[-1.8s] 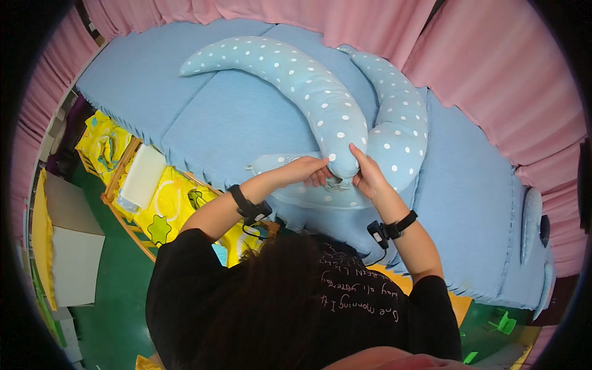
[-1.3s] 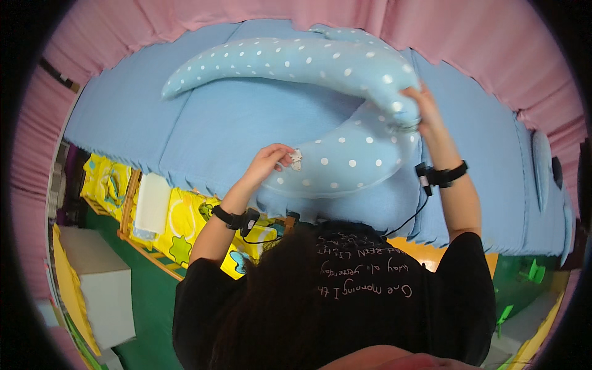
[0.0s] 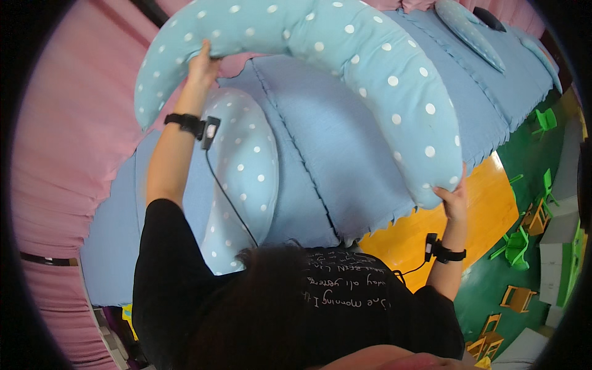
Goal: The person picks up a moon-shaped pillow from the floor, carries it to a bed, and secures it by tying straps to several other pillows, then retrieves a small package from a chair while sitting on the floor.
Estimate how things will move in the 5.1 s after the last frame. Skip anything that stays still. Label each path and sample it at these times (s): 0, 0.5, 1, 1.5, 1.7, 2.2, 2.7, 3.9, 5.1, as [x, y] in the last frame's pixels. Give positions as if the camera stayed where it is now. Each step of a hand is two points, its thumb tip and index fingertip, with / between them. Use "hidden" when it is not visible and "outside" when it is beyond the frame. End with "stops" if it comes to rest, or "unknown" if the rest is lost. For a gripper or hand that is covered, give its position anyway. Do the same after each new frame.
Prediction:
blue polka-dot moon pillow: [324, 33] [370, 73] [370, 211] stops
blue polka-dot moon pillow: [246, 153] [246, 153] [246, 153] [246, 153] [246, 153] [252, 165] [261, 166] [251, 220] [264, 169]
left hand: [214, 44]/[216, 41] [340, 115]/[321, 111] [328, 136]/[329, 125] [224, 223]/[225, 216] [224, 249]/[222, 242] [219, 275]/[233, 274] [219, 266]/[234, 264] [203, 267]/[217, 262] [245, 204]/[249, 191]
right hand: [435, 189]/[449, 160] [374, 201]/[380, 173] [345, 204]/[347, 191] [348, 168]/[354, 181] [318, 148]/[316, 153] [264, 142]/[272, 145] [273, 133]/[276, 136] [298, 131]/[313, 131] [301, 221]/[311, 209]

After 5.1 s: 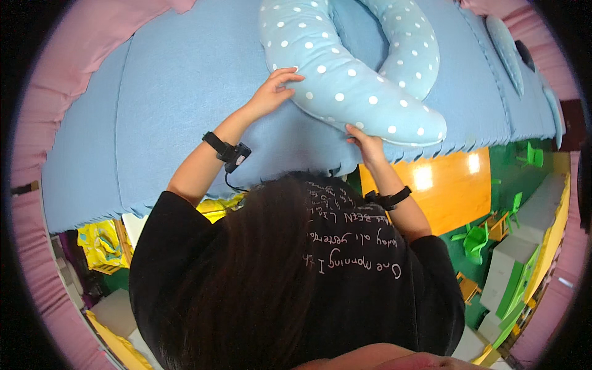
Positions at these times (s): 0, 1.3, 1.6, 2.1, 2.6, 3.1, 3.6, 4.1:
blue polka-dot moon pillow: [313, 67] [316, 67] [328, 67] [336, 69] [334, 75] [326, 70] [325, 72] [319, 78]
left hand: [293, 92]/[303, 79] [421, 144]/[426, 146] [444, 147]/[451, 142] [441, 161]/[446, 157] [425, 157]/[423, 155] [420, 154]/[415, 150] [420, 158]/[421, 155] [419, 158]/[421, 156]
right hand: [349, 128]/[354, 121] [458, 159]/[457, 154] [464, 165]/[461, 159] [463, 172]/[462, 165] [430, 177]/[427, 172] [427, 177]/[425, 172] [428, 163]/[429, 158] [424, 160]/[425, 156]

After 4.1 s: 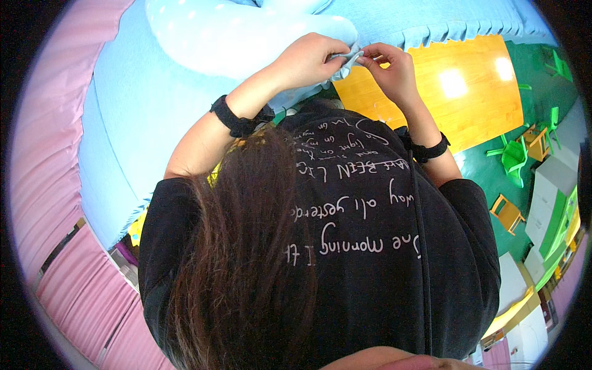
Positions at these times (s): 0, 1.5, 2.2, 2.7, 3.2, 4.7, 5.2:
blue polka-dot moon pillow: [192, 35] [185, 22] [137, 73] [151, 84] [156, 75] hidden outside
left hand: [343, 59]/[350, 54] [206, 39]/[184, 42] [151, 112]/[177, 90] [189, 191]/[186, 172] [206, 192]/[189, 171] [339, 42]/[344, 8] [343, 32]/[350, 2]
right hand: [359, 58]/[363, 53] [323, 49]/[313, 27] [153, 197]/[132, 190] [166, 76]/[161, 57] [159, 69]/[169, 51] unknown

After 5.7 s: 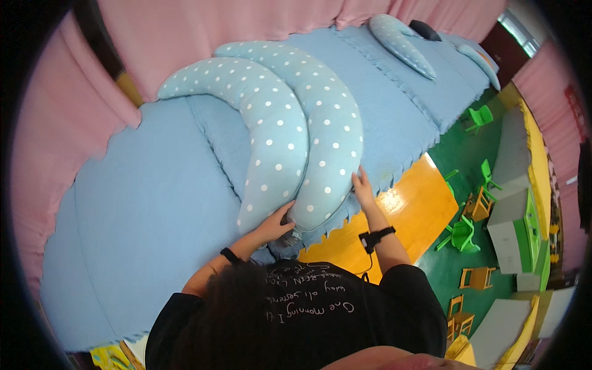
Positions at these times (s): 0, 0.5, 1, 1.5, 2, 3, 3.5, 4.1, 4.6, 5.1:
blue polka-dot moon pillow: [331, 109] [332, 123] stops
left hand: [294, 225]/[293, 202] [282, 242]/[286, 234] [295, 269]/[300, 270] [390, 323]/[391, 324] [421, 293]/[422, 294] [483, 238]/[484, 240] [494, 233]/[495, 235] [517, 251]/[517, 253] [516, 228]/[516, 229] [519, 221]/[519, 221]
right hand: [352, 175]/[358, 168] [385, 272]/[386, 265] [398, 341]/[399, 336] outside [444, 348]/[444, 346] [508, 269]/[507, 267] [512, 283]/[511, 282] [513, 297]/[513, 296] [521, 283]/[521, 282] [532, 248]/[531, 247]

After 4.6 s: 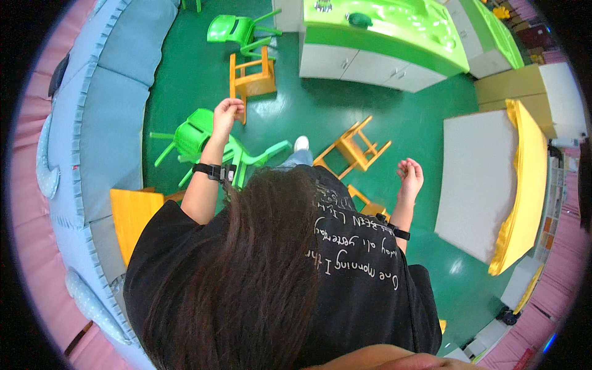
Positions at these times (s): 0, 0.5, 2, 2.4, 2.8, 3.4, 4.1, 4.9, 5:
left hand: [236, 105]/[241, 102] [247, 68]/[251, 65] [142, 121]/[141, 117] [142, 121]/[141, 119] [107, 84]/[107, 82] [95, 75]/[96, 74] [68, 145]/[68, 145] [63, 187]/[68, 192] [63, 186]/[67, 192]
right hand: [410, 163]/[408, 159] [381, 52]/[378, 52] outside outside [138, 3]/[138, 5] outside [101, 42]/[102, 40] [99, 56]/[95, 52] [99, 56]/[94, 52]

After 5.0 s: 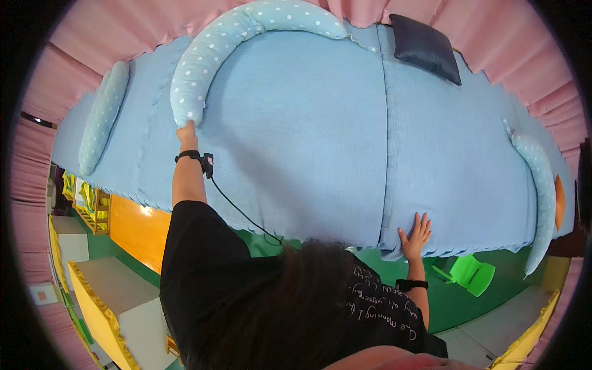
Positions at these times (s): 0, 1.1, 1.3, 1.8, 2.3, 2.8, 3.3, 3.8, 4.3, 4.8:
blue polka-dot moon pillow: [240, 22] [220, 147] [208, 161] [226, 140] [278, 83] [334, 92] [337, 97] [338, 101] [327, 96] [292, 94]
left hand: [193, 119]/[189, 125] [170, 321]/[165, 315] [152, 315]/[151, 316] [97, 253]/[97, 251] [72, 108]/[71, 107] [214, 138]/[210, 128] [373, 229]/[375, 231] [411, 253]/[406, 246] [416, 230]/[416, 230] [398, 250]/[397, 249]
right hand: [400, 231]/[418, 215] [383, 182]/[396, 168] [370, 142]/[389, 134] [370, 105]/[386, 102] [487, 147]/[504, 152] [387, 239]/[400, 234] [418, 256]/[433, 245] [428, 260]/[439, 250] [414, 269]/[416, 266] [415, 267]/[421, 263]

